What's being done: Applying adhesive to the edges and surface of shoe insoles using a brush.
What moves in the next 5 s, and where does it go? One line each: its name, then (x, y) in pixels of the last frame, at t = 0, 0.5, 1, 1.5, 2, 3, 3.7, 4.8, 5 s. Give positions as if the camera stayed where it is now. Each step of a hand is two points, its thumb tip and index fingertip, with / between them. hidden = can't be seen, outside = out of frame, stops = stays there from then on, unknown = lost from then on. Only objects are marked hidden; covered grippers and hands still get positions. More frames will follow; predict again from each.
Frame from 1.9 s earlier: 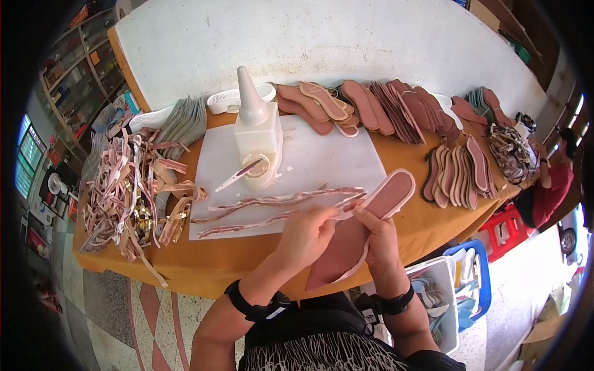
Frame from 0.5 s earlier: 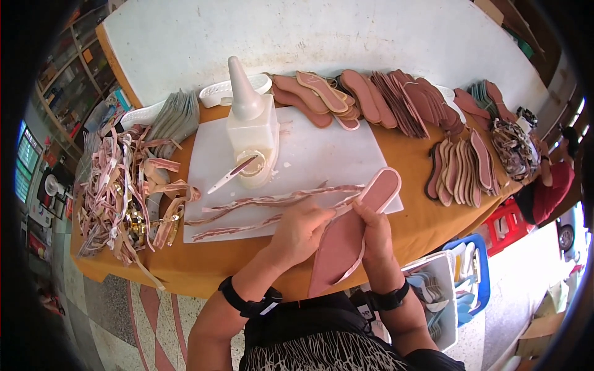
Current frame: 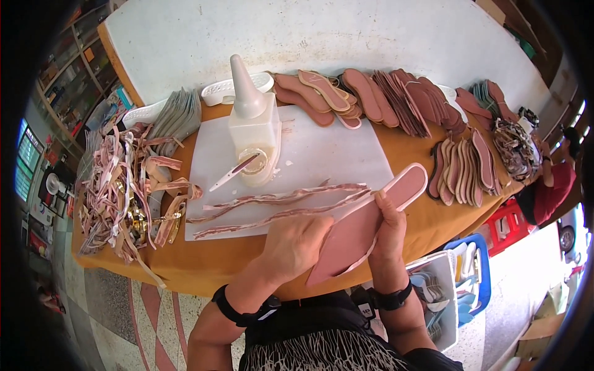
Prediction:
pink insole with pale edge trim: (364, 224) (378, 219) (378, 220) (380, 221) (383, 220) (389, 219) (386, 222) (383, 220) (380, 221)
left hand: (323, 229)/(329, 221) (316, 240)/(327, 229) (315, 243)/(328, 224) (319, 251)/(333, 227) (336, 241)/(339, 225) (335, 240)/(330, 240) (334, 241)/(332, 243) (339, 240)/(328, 241) (322, 239)/(316, 245)
right hand: (382, 193)/(372, 189) (399, 191)/(392, 186) (398, 193)/(391, 189) (402, 196)/(394, 192) (408, 195)/(400, 191) unknown

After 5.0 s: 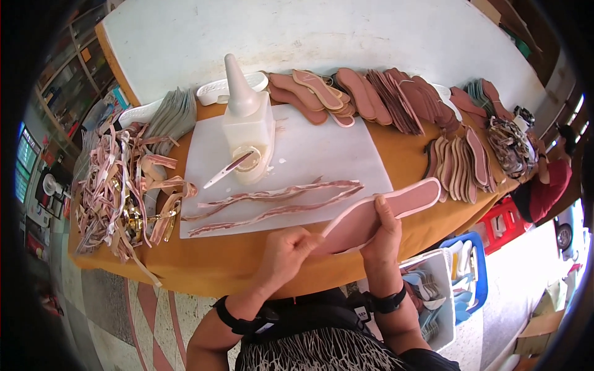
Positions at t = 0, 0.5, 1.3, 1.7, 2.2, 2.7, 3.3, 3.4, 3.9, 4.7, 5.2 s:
pink insole with pale edge trim: (373, 217) (351, 220) (321, 221) (326, 224) (348, 235) (347, 265) (356, 224) (350, 228) (321, 245) (340, 239) (329, 244)
left hand: (315, 235)/(309, 241) (312, 230)/(305, 232) (288, 227)/(286, 231) (297, 227)/(296, 231) (325, 227)/(323, 234) (355, 259)/(346, 256) (308, 222)/(292, 192) (300, 224)/(283, 195) (264, 233)/(247, 203) (284, 234)/(297, 230) (310, 216)/(307, 223)
right hand: (379, 199)/(376, 191) (389, 195)/(376, 185) (363, 202)/(357, 207) (341, 217)/(337, 220) (359, 238)/(355, 239) (416, 255)/(409, 243) (427, 243)/(416, 240) (421, 245)/(409, 243) (383, 266)/(374, 270) (355, 254)/(349, 256) (344, 238)/(339, 237)

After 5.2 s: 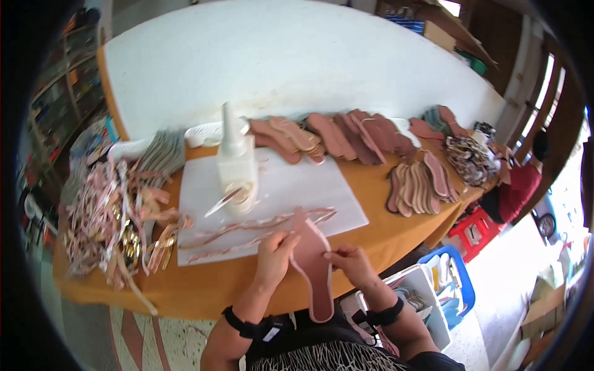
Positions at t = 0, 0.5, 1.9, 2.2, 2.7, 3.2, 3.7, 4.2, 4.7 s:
pink insole with pale edge trim: (314, 262) (301, 234) (437, 179) stops
left hand: (296, 236)/(295, 243) (276, 208)/(276, 223) (241, 254)/(242, 254) (241, 257)/(242, 256) (247, 258)/(247, 256) (256, 256)/(257, 253) (254, 267)/(254, 263) (197, 282)/(195, 279) (192, 268)/(187, 267)
right hand: (327, 253)/(323, 253) (332, 271)/(329, 272) (438, 190)/(438, 195) (439, 192)/(446, 200) (390, 153)/(395, 156) (382, 150)/(385, 155) (368, 163)/(367, 165) (372, 244)/(370, 243) (370, 259)/(368, 257)

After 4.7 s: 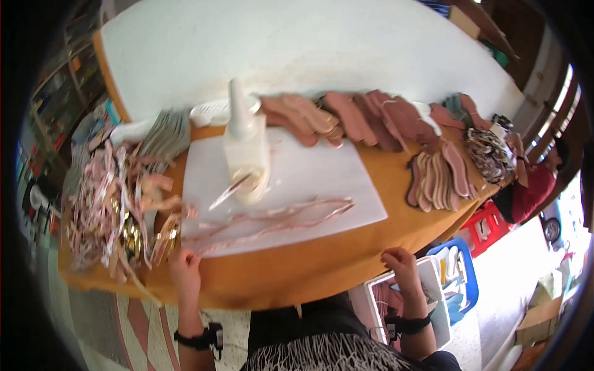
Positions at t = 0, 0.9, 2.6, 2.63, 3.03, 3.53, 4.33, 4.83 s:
pink insole with white marking: hidden (393, 123) (386, 118) (386, 118) (420, 108) (419, 138) (380, 213) (358, 217)
glue toothbrush: (230, 190) (230, 190) (230, 190) (230, 190) (230, 190) (230, 190) (246, 183) (233, 195)
left hand: (196, 259)/(191, 259) (221, 266)/(219, 263) (221, 264)/(220, 261) (221, 264)/(220, 261) (222, 263)/(220, 260) (224, 263)/(222, 257) (238, 196)/(239, 193) (226, 207)/(226, 205)
right hand: (385, 256)/(383, 253) (391, 143)/(400, 153) (389, 133)/(402, 128) (389, 135)/(403, 129) (405, 123)/(414, 125) (405, 165)/(403, 157) (374, 234)/(373, 221) (357, 232)/(353, 220)

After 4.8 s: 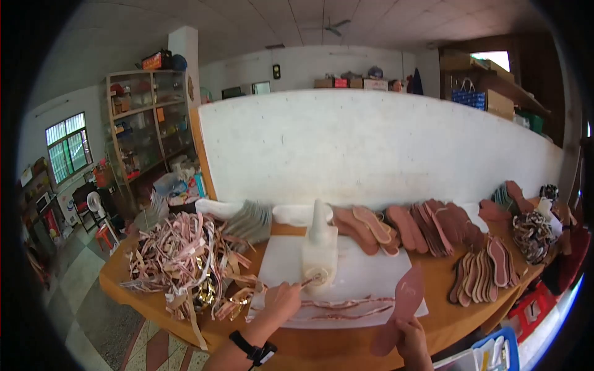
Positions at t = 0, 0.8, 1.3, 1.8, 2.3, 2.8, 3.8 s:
pink insole with white marking: (402, 311) (392, 311) (386, 303) (384, 307) (377, 303) (379, 306) (388, 302)
glue toothbrush: (304, 284) (304, 287) (302, 286) (303, 287) (326, 284) (359, 284) (362, 303)
left hand: (297, 292)/(296, 290) (293, 299)/(294, 293) (293, 301)/(291, 297) (290, 301)/(291, 295) (311, 306)/(313, 294) (341, 304)/(344, 290) (347, 323)/(350, 310)
right hand: (399, 322)/(398, 313) (390, 322)/(388, 313) (380, 322)/(379, 314) (381, 321)/(380, 313) (374, 319)/(373, 310) (376, 324)/(375, 314) (384, 316)/(384, 306)

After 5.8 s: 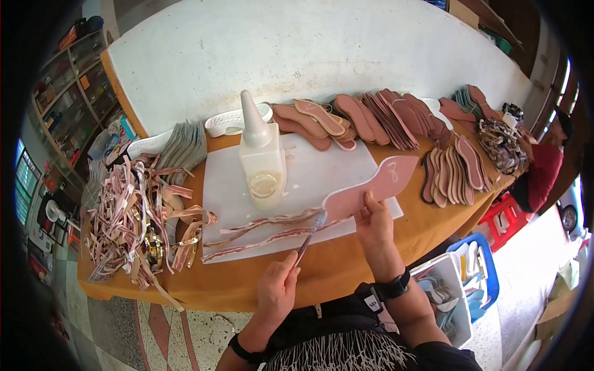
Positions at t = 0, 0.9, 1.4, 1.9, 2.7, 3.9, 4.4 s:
pink insole with white marking: (371, 191) (363, 185) (351, 204) (355, 206) (356, 211) (376, 210) (336, 240)
glue toothbrush: (307, 241) (297, 224) (321, 181) (321, 207) (331, 185) (302, 211) (288, 191)
left hand: (297, 270)/(295, 254) (288, 257)/(285, 240) (306, 215)/(303, 196) (306, 236)/(306, 219) (311, 220)/(315, 200) (324, 253)/(309, 229) (290, 241)/(279, 217)
right hand: (369, 192)/(371, 188) (358, 199)/(357, 189) (351, 227)/(348, 215) (355, 225)/(353, 215) (355, 235)/(354, 224) (365, 224)/(363, 216) (374, 246)/(379, 220)

